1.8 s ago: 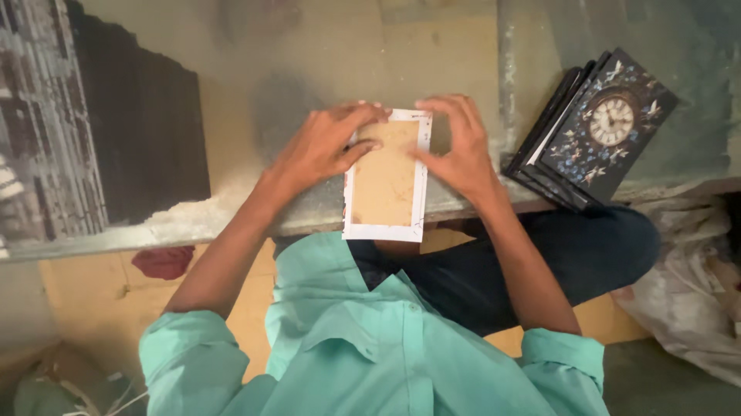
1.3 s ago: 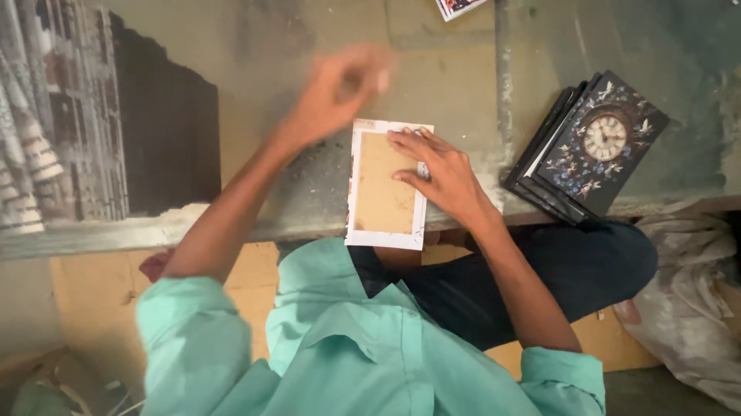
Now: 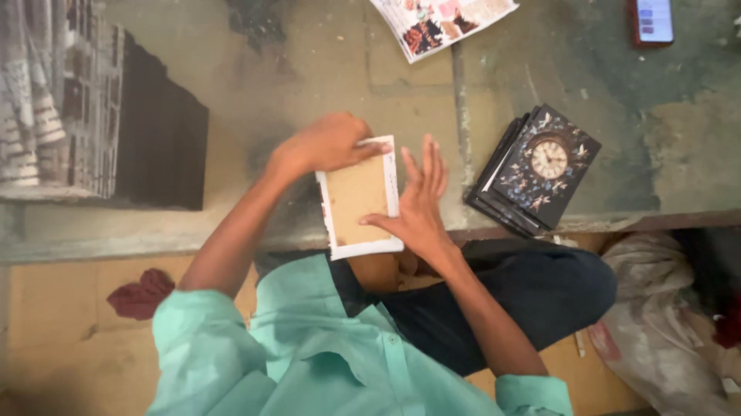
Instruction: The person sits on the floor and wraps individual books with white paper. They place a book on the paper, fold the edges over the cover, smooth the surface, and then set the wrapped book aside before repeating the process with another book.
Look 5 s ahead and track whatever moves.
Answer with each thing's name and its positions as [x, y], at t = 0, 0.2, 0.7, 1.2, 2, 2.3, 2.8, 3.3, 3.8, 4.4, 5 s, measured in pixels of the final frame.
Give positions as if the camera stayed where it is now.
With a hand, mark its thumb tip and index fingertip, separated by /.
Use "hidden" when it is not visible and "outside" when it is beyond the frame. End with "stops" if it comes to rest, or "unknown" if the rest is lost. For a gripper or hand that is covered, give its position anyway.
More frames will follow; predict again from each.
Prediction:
cardboard book cover with printed white paper: [360, 198] [397, 95] [392, 200] [380, 205] [368, 207] [367, 211] [368, 197] [361, 195] [372, 206] hidden hidden
left hand: [381, 140]/[365, 136] [355, 142]/[359, 119] [362, 149]/[373, 157] [359, 158]/[368, 165] [356, 175]/[365, 139] [363, 198]/[369, 170] [381, 101]/[378, 83] [404, 88]/[413, 60] [417, 137]/[411, 117] [177, 99]/[147, 74] [391, 63]/[389, 40]
right hand: [366, 216]/[416, 151] [422, 183]/[494, 142] [434, 157]/[417, 167] [417, 164]/[404, 169] [400, 177]/[398, 165] [381, 203]/[391, 164] [373, 203]/[380, 165] [366, 198]/[433, 147] [364, 233]/[410, 156] [406, 186]/[459, 141] [398, 185]/[430, 143]

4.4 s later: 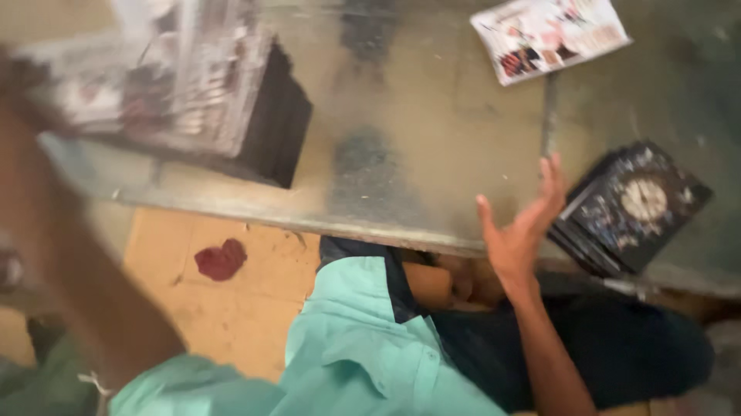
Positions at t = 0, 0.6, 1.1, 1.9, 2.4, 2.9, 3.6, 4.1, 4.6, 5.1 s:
cardboard book cover with printed white paper: [550, 35] [550, 35] [571, 37] [453, 225] [442, 209] [457, 187] [437, 176] [435, 180] [472, 191] [459, 228]
left hand: [293, 81]/[274, 57] [488, 75]/[491, 52] [520, 59]/[514, 57] [456, 179]/[468, 165] [424, 193]/[447, 173] [424, 171]/[451, 151] [432, 185]/[440, 165] [407, 173]/[404, 137] [430, 216]/[440, 193] [428, 230]/[464, 214]
right hand: [479, 198]/[547, 162] [470, 197]/[512, 160] [467, 202]/[503, 166] [499, 226]/[496, 208] [485, 199]/[488, 178] [494, 173]/[490, 158] [451, 203]/[492, 158] [423, 207]/[485, 165] [493, 253]/[507, 230] [482, 246]/[503, 226]

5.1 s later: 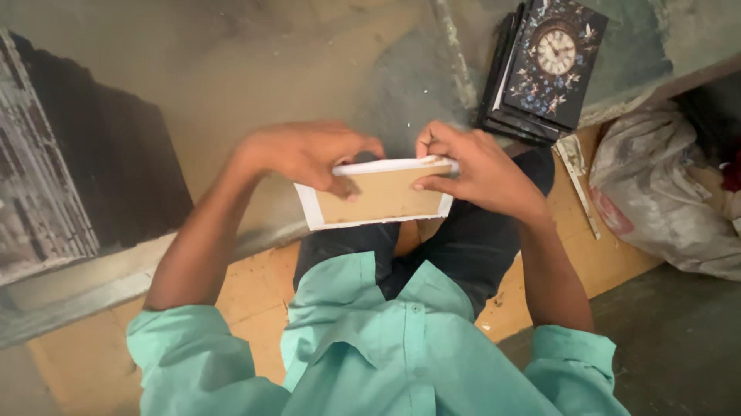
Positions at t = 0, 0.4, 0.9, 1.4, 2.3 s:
cardboard book cover with printed white paper: [377, 193] [371, 135] [370, 138] [368, 140] [367, 132]
left hand: [353, 194]/[384, 157] [337, 129]/[360, 95] [343, 140]/[357, 108] [337, 149]/[357, 118] [298, 157]/[259, 115]
right hand: [415, 185]/[426, 154] [403, 118]/[403, 90] [402, 127]/[398, 104] [365, 161]/[364, 111] [376, 152]/[420, 86]

